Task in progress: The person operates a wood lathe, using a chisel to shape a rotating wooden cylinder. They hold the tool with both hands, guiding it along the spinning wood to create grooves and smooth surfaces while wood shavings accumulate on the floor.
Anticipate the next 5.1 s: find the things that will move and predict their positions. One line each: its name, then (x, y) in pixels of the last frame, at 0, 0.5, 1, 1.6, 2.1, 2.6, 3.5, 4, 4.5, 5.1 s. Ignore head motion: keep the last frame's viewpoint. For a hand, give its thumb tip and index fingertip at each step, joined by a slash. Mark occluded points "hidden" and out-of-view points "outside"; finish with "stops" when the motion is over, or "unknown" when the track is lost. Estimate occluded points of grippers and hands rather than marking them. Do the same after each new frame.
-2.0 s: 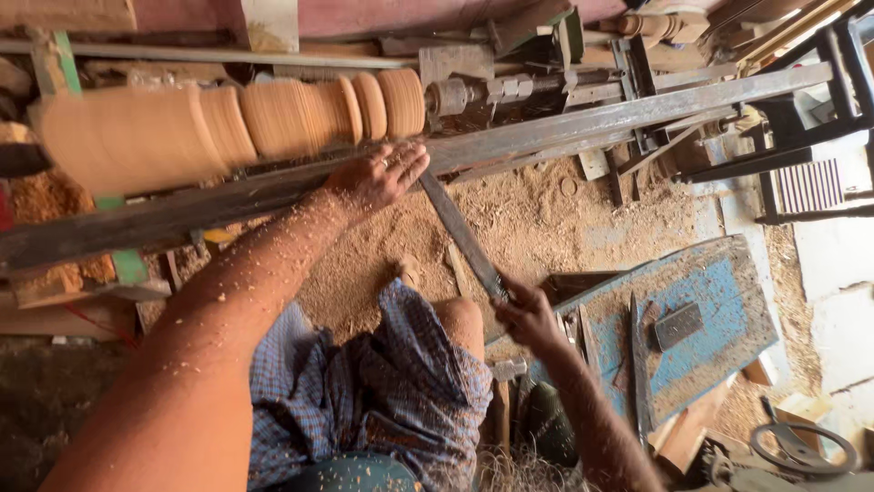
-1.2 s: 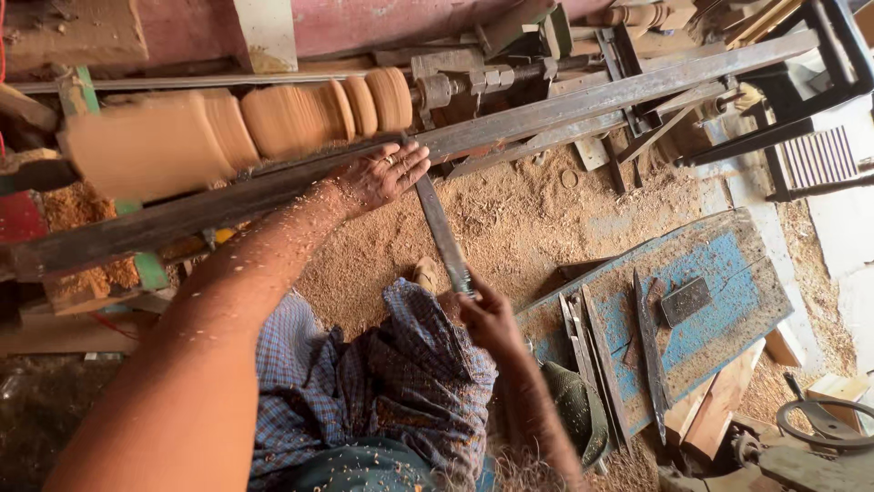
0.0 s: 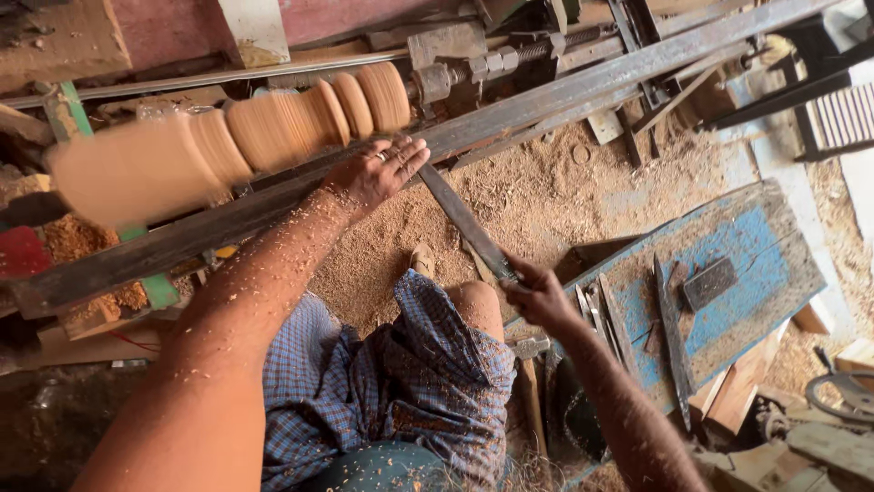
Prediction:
long flat steel chisel: (460, 219) (428, 225) (437, 224) (449, 214) (437, 222) (448, 214) (449, 209) (453, 210) (449, 218) (455, 223)
left hand: (396, 164)/(426, 152) (384, 160)/(419, 146) (386, 165)/(415, 150) (385, 160)/(415, 145) (386, 162)/(409, 150) (382, 168)/(411, 151) (384, 167)/(408, 146) (376, 163)/(397, 142) (384, 169)/(407, 151) (377, 157)/(400, 144)
right hand: (505, 285)/(501, 255) (439, 304)/(447, 268) (465, 300)/(469, 269) (492, 283)/(487, 253) (468, 295)/(465, 267) (493, 282)/(488, 254) (499, 274)/(493, 244) (503, 274)/(494, 245) (492, 282)/(488, 251) (500, 286)/(494, 255)

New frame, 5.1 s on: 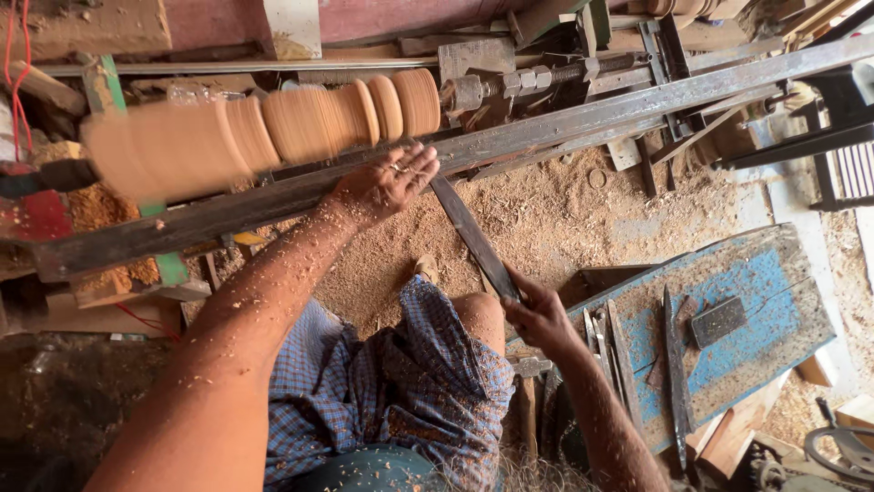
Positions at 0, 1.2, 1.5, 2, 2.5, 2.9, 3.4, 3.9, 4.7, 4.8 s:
long flat steel chisel: (467, 231) (449, 227) (456, 228) (450, 230) (465, 224) (435, 231) (453, 234) (470, 228) (463, 225) (472, 222)
left hand: (395, 157)/(420, 146) (402, 173)/(431, 153) (402, 171)/(433, 154) (408, 166)/(437, 154) (406, 166)/(439, 150) (405, 165)/(441, 149) (420, 168)/(443, 155) (410, 172)/(440, 151) (410, 165)/(447, 149) (418, 162)/(450, 150)
right hand: (506, 299)/(502, 267) (480, 305)/(483, 273) (485, 311)/(488, 280) (467, 318)/(476, 285) (505, 311)/(506, 275) (429, 319)/(447, 284) (466, 319)/(472, 285) (505, 304)/(505, 267) (485, 308)/(492, 272) (510, 299)/(512, 267)

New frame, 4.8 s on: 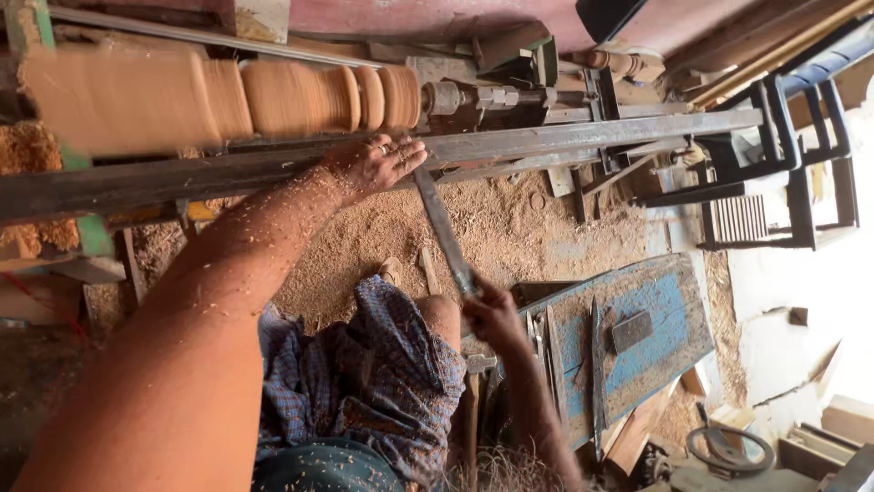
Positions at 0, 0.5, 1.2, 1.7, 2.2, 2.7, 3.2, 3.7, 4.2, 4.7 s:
long flat steel chisel: (438, 223) (418, 221) (439, 219) (410, 225) (437, 219) (402, 222) (406, 227) (408, 223) (396, 222) (419, 220)
left hand: (393, 160)/(427, 153) (381, 163)/(422, 148) (375, 129)/(406, 138) (390, 162)/(416, 139) (383, 165)/(417, 151) (390, 155)/(418, 136) (396, 162)/(417, 155) (390, 157)/(415, 152) stops
right hand: (467, 297)/(469, 269) (427, 307)/(439, 275) (472, 289)/(470, 260) (410, 307)/(419, 277) (468, 290)/(462, 259) (394, 299)/(410, 267) (411, 305)/(425, 274) (417, 299)/(424, 270) (390, 301)/(403, 272) (435, 291)/(437, 267)

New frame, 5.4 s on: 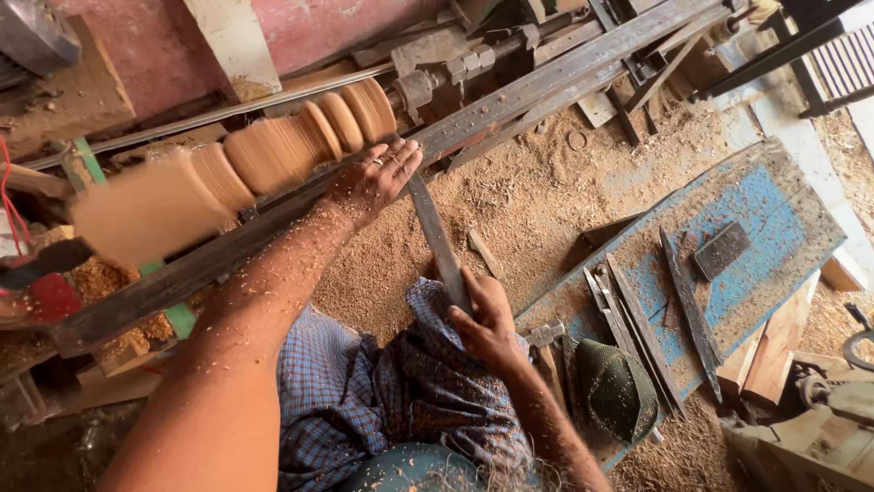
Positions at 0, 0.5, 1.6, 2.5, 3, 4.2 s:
long flat steel chisel: (432, 227) (426, 228) (428, 223) (473, 208) (440, 219) (449, 216)
right hand: (457, 317)/(467, 275) (440, 313)/(453, 276) (449, 303)/(456, 267) (523, 269)/(518, 235) (461, 297)/(465, 258) (483, 297)/(483, 262)

